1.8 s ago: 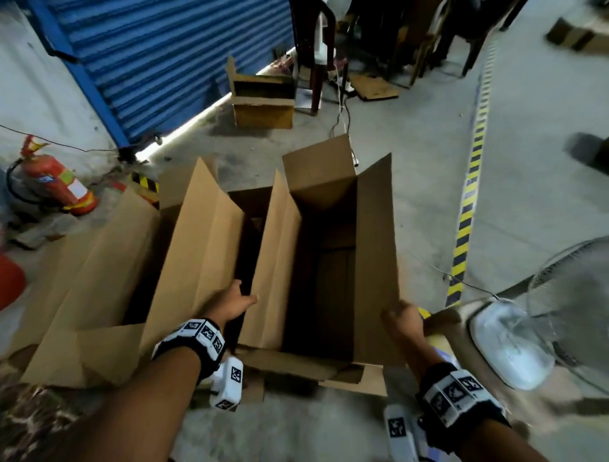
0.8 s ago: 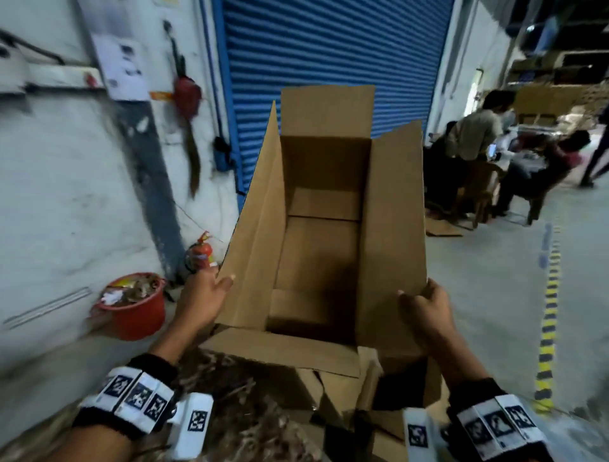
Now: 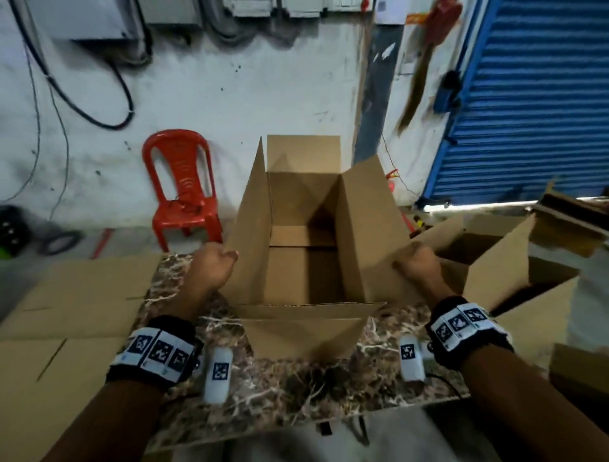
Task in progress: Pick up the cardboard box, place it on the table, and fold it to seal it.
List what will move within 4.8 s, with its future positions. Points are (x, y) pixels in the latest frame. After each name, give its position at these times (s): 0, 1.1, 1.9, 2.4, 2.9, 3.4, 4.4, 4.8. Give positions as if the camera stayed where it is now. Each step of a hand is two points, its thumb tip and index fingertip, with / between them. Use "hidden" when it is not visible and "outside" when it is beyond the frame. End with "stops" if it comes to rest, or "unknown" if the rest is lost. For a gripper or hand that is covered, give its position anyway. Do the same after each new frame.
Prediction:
brown cardboard box: (306, 252) (322, 238) (269, 254) (278, 253) (303, 267) (305, 301) (290, 300) (286, 301)
clear packing tape: hidden hidden hidden hidden hidden (271, 313) (271, 313) (221, 320)
left hand: (236, 253)/(234, 262) (353, 256)/(343, 253) (201, 309)/(195, 305) (235, 251)/(204, 252) (244, 291)/(238, 295) (226, 358)/(224, 357) (243, 337)/(246, 337) (212, 314)/(216, 315)
right hand: (390, 260)/(399, 252) (386, 213)/(383, 221) (289, 277)/(310, 261) (331, 270)/(343, 272) (325, 213)/(332, 210) (304, 283)/(313, 264) (299, 293)/(301, 288) (300, 295)/(299, 290)

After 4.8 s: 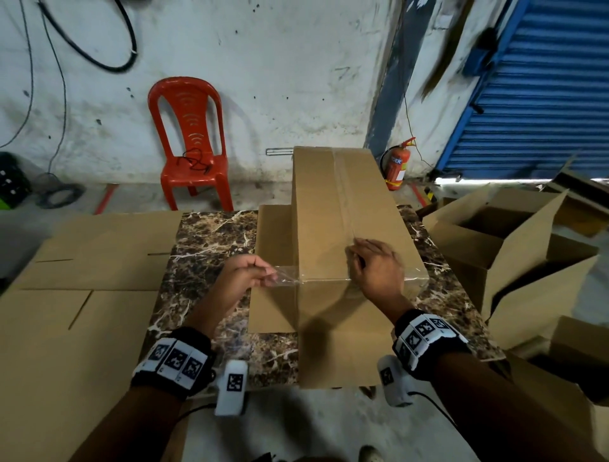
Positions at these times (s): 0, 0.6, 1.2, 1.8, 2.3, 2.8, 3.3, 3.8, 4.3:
brown cardboard box: (341, 262) (350, 261) (350, 257) (345, 259) (345, 260) (349, 259) (360, 259) (362, 259) (372, 258)
clear packing tape: (287, 277) (349, 239) (360, 250) (379, 241) (369, 285) (431, 272) (435, 280) (433, 285) (445, 272)
left hand: (266, 272)/(272, 273) (347, 220)/(349, 218) (330, 266)/(343, 228) (336, 265)/(351, 256) (338, 268)/(349, 258) (341, 267)/(350, 259) (368, 266)/(358, 259) (417, 287)/(412, 276) (415, 270)/(417, 267)
right hand: (354, 257)/(348, 252) (340, 274)/(338, 264) (364, 261)/(361, 260) (394, 250)/(392, 236) (378, 288)/(360, 277) (446, 258)/(438, 267) (442, 266)/(437, 270) (430, 278)/(422, 283) (447, 271)/(446, 264)

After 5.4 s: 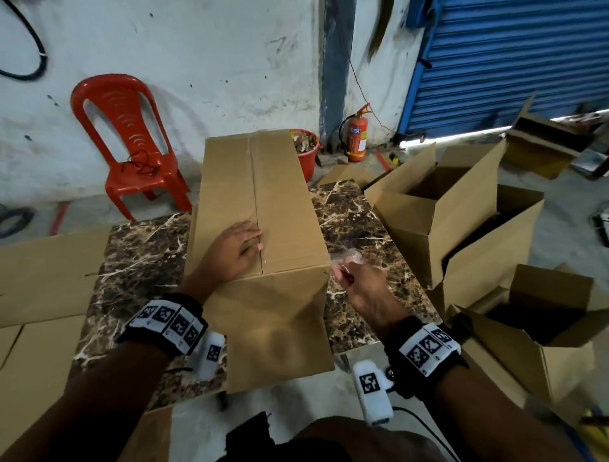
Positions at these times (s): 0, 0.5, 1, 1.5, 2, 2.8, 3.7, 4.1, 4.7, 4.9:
brown cardboard box: (265, 252) (255, 256) (240, 259) (233, 258) (239, 262) (238, 282) (223, 262) (226, 236) (229, 240) (231, 245)
clear packing tape: (348, 259) (350, 238) (304, 217) (241, 226) (277, 223) (281, 227) (156, 245) (194, 230) (178, 235) (183, 244)
left hand: (261, 249)/(258, 235) (253, 253)/(254, 235) (237, 253)/(240, 240) (229, 239)/(231, 225) (189, 222)/(192, 209) (237, 289)/(208, 296) (109, 200)/(112, 198) (116, 239)/(107, 234) (104, 194)/(106, 191) (126, 202)/(136, 195)
right hand: (344, 260)/(340, 258) (358, 224)/(354, 223) (298, 213)/(297, 204) (245, 216)/(239, 219) (276, 221)/(280, 211) (273, 219)/(285, 231) (157, 254)/(170, 239) (191, 230)/(201, 226) (172, 237)/(187, 234) (176, 242)/(187, 242)

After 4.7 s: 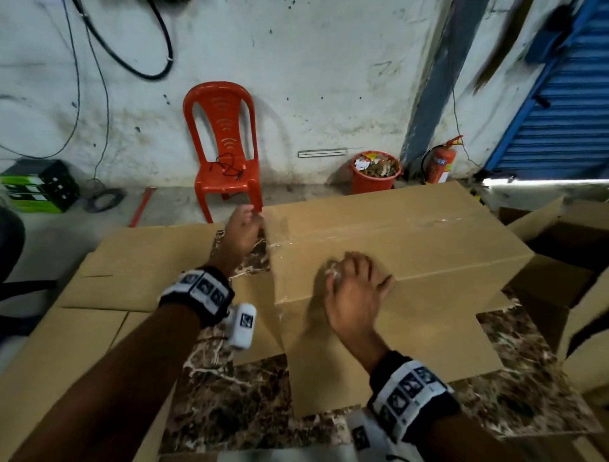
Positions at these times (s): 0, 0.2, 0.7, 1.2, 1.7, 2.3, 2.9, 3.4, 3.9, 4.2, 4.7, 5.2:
brown cardboard box: (381, 286) (374, 288) (352, 278) (383, 291) (389, 289) (388, 290) (397, 292) (400, 292) (389, 286) (387, 286) (381, 290) (377, 295)
clear packing tape: (333, 272) (336, 282) (399, 254) (376, 294) (378, 311) (378, 313) (381, 315) (393, 294) (393, 298) (409, 289) (377, 286) (363, 299)
left hand: (262, 214)/(261, 209) (270, 221)/(277, 214) (292, 278)/(288, 276) (300, 313)/(308, 314) (314, 331)/(318, 327) (315, 338)/(315, 334) (292, 299)/(298, 302) (392, 250)/(397, 251) (341, 301)/(336, 289) (362, 300)/(364, 299) (357, 294)/(357, 295) (326, 307)/(332, 309)
right hand: (332, 275)/(338, 271) (334, 281)/(336, 280) (395, 254)/(404, 249) (371, 286)/(369, 266) (375, 297)/(371, 284) (375, 299)/(370, 284) (384, 289)/(372, 276) (372, 309)/(370, 305) (393, 277)/(391, 282) (437, 257)/(431, 263) (378, 303)/(379, 285) (374, 302)/(368, 294)

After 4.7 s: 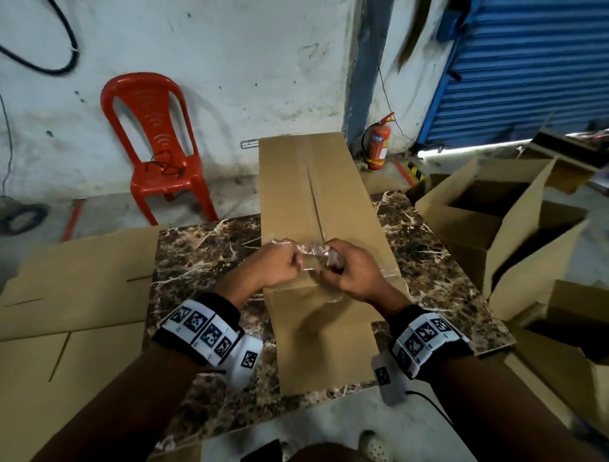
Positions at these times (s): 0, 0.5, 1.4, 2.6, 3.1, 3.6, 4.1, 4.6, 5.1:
brown cardboard box: (322, 257) (318, 262) (310, 265) (323, 274) (324, 274) (319, 270) (321, 268) (326, 265) (334, 266)
clear packing tape: (316, 253) (305, 267) (323, 271) (314, 285) (323, 266) (328, 244) (353, 243) (370, 251) (373, 235)
left hand: (300, 264)/(300, 265) (271, 281)/(277, 281) (268, 303)/(269, 296) (323, 344)/(319, 334) (296, 269)/(304, 268) (308, 277)/(302, 262) (331, 276)/(322, 257) (363, 258)/(356, 250) (366, 273)/(350, 240)
right hand: (318, 268)/(319, 252) (314, 268)/(310, 262) (324, 252)/(330, 252) (320, 296)/(311, 286) (325, 267)/(321, 235) (338, 247)/(334, 246) (379, 243)/(370, 238) (369, 275)/(374, 262) (398, 249)/(397, 251)

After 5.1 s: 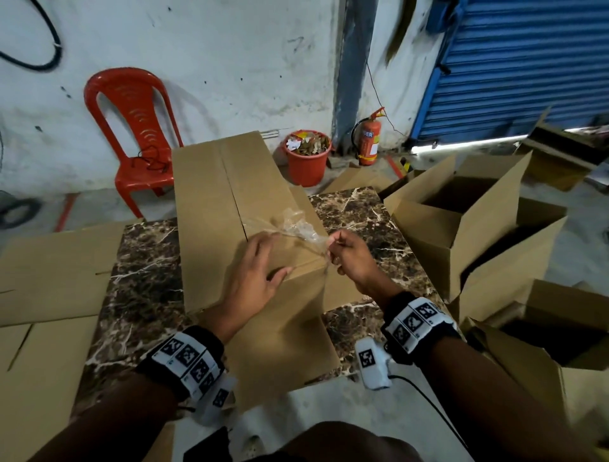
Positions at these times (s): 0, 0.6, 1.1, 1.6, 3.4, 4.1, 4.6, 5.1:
brown cardboard box: (257, 262) (270, 270) (254, 262) (266, 240) (261, 198) (264, 217) stops
clear packing tape: (304, 231) (310, 201) (229, 202) (258, 158) (272, 125) (288, 107) (268, 146) (307, 183)
left hand: (291, 270)/(278, 236) (305, 292)/(298, 277) (234, 245)/(237, 244) (219, 183)/(215, 170) (229, 173)/(221, 139) (260, 121)/(253, 106) (258, 145)/(266, 139) (299, 177)/(305, 166)
right hand: (330, 247)/(328, 248) (323, 207)/(338, 199) (238, 230)/(238, 194) (265, 159)/(262, 160) (276, 117)/(280, 116) (291, 95)/(283, 101) (268, 148)/(273, 142) (357, 198)/(347, 195)

